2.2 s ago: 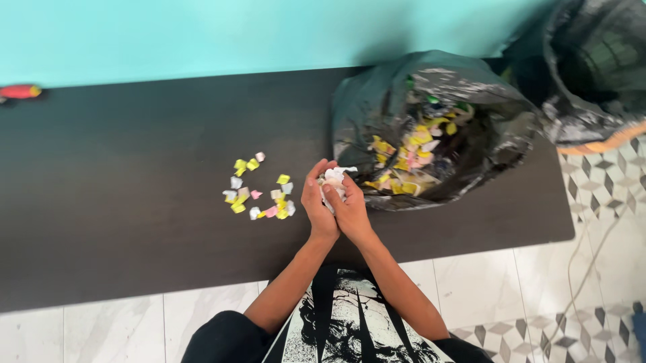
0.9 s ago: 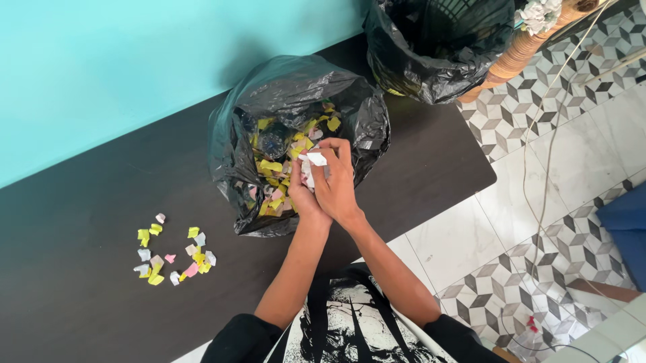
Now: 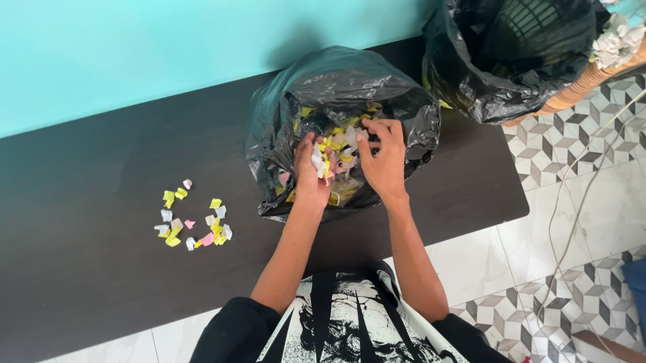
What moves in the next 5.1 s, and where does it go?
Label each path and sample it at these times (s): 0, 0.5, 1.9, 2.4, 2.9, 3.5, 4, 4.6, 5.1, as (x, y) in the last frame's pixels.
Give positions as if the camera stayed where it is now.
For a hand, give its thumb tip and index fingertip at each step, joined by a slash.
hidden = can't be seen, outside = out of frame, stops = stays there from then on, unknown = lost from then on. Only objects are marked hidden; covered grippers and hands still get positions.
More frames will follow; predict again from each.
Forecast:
handful of mostly white paper scraps: (321, 161) (333, 177) (326, 180) (324, 171) (326, 167) (330, 167) (324, 179) (329, 177) (334, 160)
left hand: (309, 140)/(313, 135) (330, 159)/(332, 151) (315, 159)/(318, 155) (307, 156)/(311, 149) (309, 163)/(320, 151) (309, 157)/(311, 154) (313, 163)/(317, 161) (320, 162)/(325, 160) (326, 151)/(328, 152)
right hand: (359, 134)/(363, 120) (338, 159)/(339, 156) (347, 146)/(348, 125) (326, 184)/(330, 173) (332, 171)/(335, 166) (349, 155)/(353, 154) (347, 150)/(356, 146) (336, 182)/(337, 164) (349, 164)/(353, 160)

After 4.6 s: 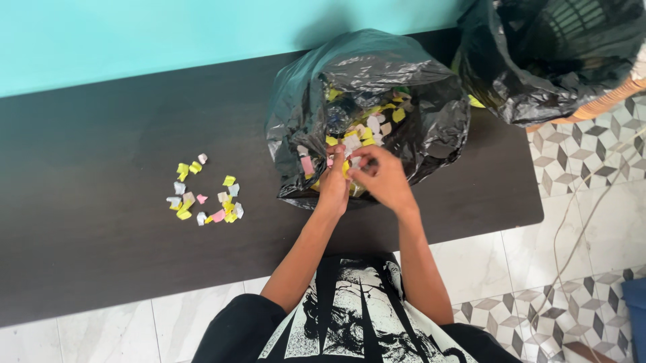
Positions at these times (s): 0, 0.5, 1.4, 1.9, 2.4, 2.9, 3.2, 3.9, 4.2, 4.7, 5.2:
handful of mostly white paper scraps: (345, 166) (352, 150) (362, 146) (361, 146) (364, 150) hidden hidden hidden hidden hidden hidden
bunch of yellow, pink and white paper scraps: (204, 194) (204, 194) (204, 194) (204, 194) (204, 194) (204, 194) (204, 194) (204, 194) (236, 185) (242, 187) (188, 197)
left hand: (338, 151)/(342, 150) (345, 140)/(347, 142) (364, 146)/(362, 139) (368, 148)/(361, 133) (362, 149)/(363, 132) (325, 185)/(330, 181) (282, 202)/(282, 201) (258, 193)/(234, 169) (281, 184)/(269, 156) (277, 184)/(270, 168) (228, 201)/(221, 199)
right hand: (352, 173)/(356, 154) (368, 155)/(373, 152) (381, 151)/(390, 128) (382, 144)/(380, 139) (380, 149)/(378, 139) (342, 201)/(345, 202) (315, 217)/(329, 191) (277, 227)/(298, 181) (270, 223)/(297, 177) (267, 215)/(291, 174) (232, 220)/(248, 176)

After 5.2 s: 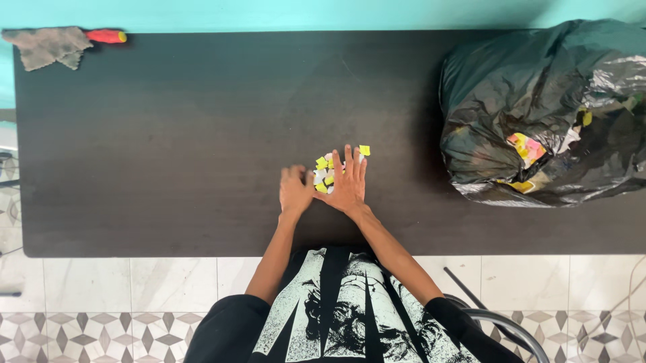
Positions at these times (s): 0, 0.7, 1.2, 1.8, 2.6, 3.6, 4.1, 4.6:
bunch of yellow, pink and white paper scraps: (335, 171) (347, 166) (348, 176) (346, 183) (372, 195) (595, 215) (630, 221) outside
left hand: (311, 174)/(304, 170) (322, 185)/(322, 169) (342, 193)/(335, 171) (325, 189)/(329, 183) (335, 168)/(334, 163) (319, 198)/(318, 196) (451, 166)/(450, 160) (453, 149)/(461, 120)
right hand: (312, 193)/(336, 152) (332, 181)/(336, 162) (333, 199)/(339, 163) (341, 195)/(337, 178) (363, 183)/(363, 181) (504, 181)/(492, 185) (496, 173)/(485, 179) (478, 179)/(470, 185)

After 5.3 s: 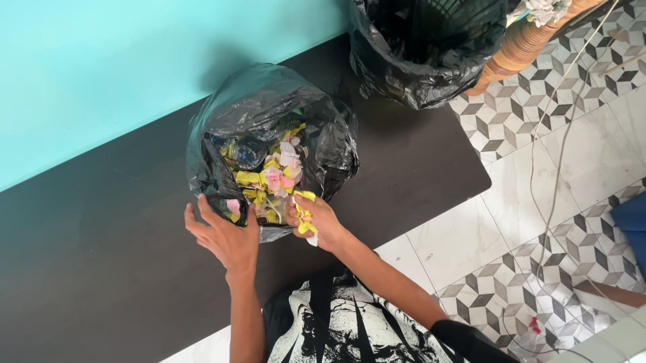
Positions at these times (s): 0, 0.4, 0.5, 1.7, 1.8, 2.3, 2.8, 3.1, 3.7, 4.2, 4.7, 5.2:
bunch of yellow, pink and white paper scraps: (305, 216) (329, 183) (344, 174) (324, 173) (319, 174) (307, 175) (305, 172) (305, 175) (301, 178) (302, 182) stops
left hand: (252, 209)/(203, 198) (262, 196)/(239, 187) (265, 193)/(248, 179) (299, 180)/(297, 165) (289, 172)/(302, 156) (296, 170)/(311, 152) (293, 171)/(307, 159) (287, 168)/(299, 158) (283, 169)/(293, 159) (288, 172)/(300, 161) (297, 174)/(307, 165) (293, 171)/(304, 163)
right hand: (297, 196)/(294, 205) (330, 163)/(326, 167) (348, 154)/(343, 158) (331, 149)/(323, 154) (328, 153)/(319, 157) (305, 178)/(293, 162) (317, 157)/(313, 160) (328, 141)/(327, 140) (334, 139)/(329, 135) (308, 186)/(304, 170) (314, 172)/(313, 164) (328, 160)/(330, 146)

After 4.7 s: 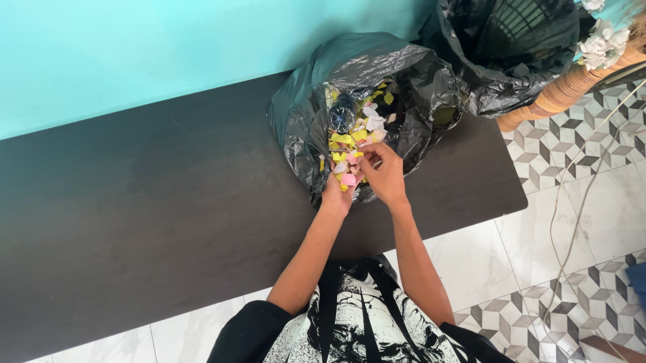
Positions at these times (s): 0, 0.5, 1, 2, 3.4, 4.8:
left hand: (335, 163)/(345, 156) (332, 159)/(344, 153) (339, 161)/(345, 151) (353, 164)/(349, 164) (344, 158)/(352, 166) (345, 161)/(345, 159)
right hand: (360, 159)/(361, 151) (374, 151)/(378, 138) (352, 164)/(353, 153) (359, 159)/(355, 155) (362, 157)/(364, 153) (355, 162)/(357, 161)

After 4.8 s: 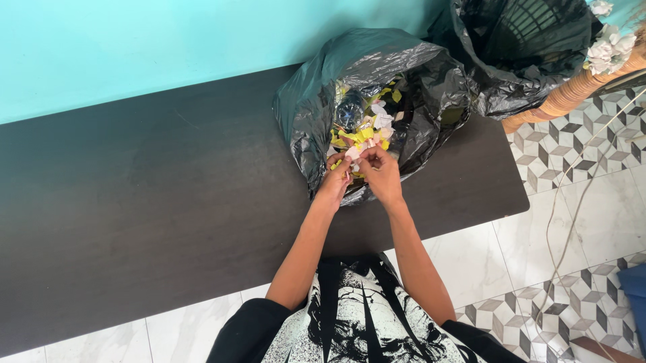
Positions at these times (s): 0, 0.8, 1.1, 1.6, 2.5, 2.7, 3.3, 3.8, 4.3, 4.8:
bunch of yellow, pink and white paper scraps: (350, 161) (340, 169) (343, 173) (346, 169) (335, 169) (333, 167) (348, 169) (352, 169) (350, 169) (346, 165)
left hand: (349, 159)/(348, 156) (340, 155)/(342, 152) (340, 153)/(343, 150) (347, 166)/(347, 151) (336, 154)/(337, 154) (337, 155)/(342, 157) (358, 164)/(362, 171) (360, 165)/(360, 179) (359, 170)/(362, 176) (353, 170)/(353, 171)
right hand: (359, 160)/(361, 159) (375, 147)/(377, 143) (346, 178)/(349, 169) (354, 165)/(353, 165) (367, 154)/(368, 152) (375, 151)/(377, 150) (362, 172)/(355, 162) (364, 171)/(363, 166) (365, 167)/(366, 165) (371, 158)/(373, 156)

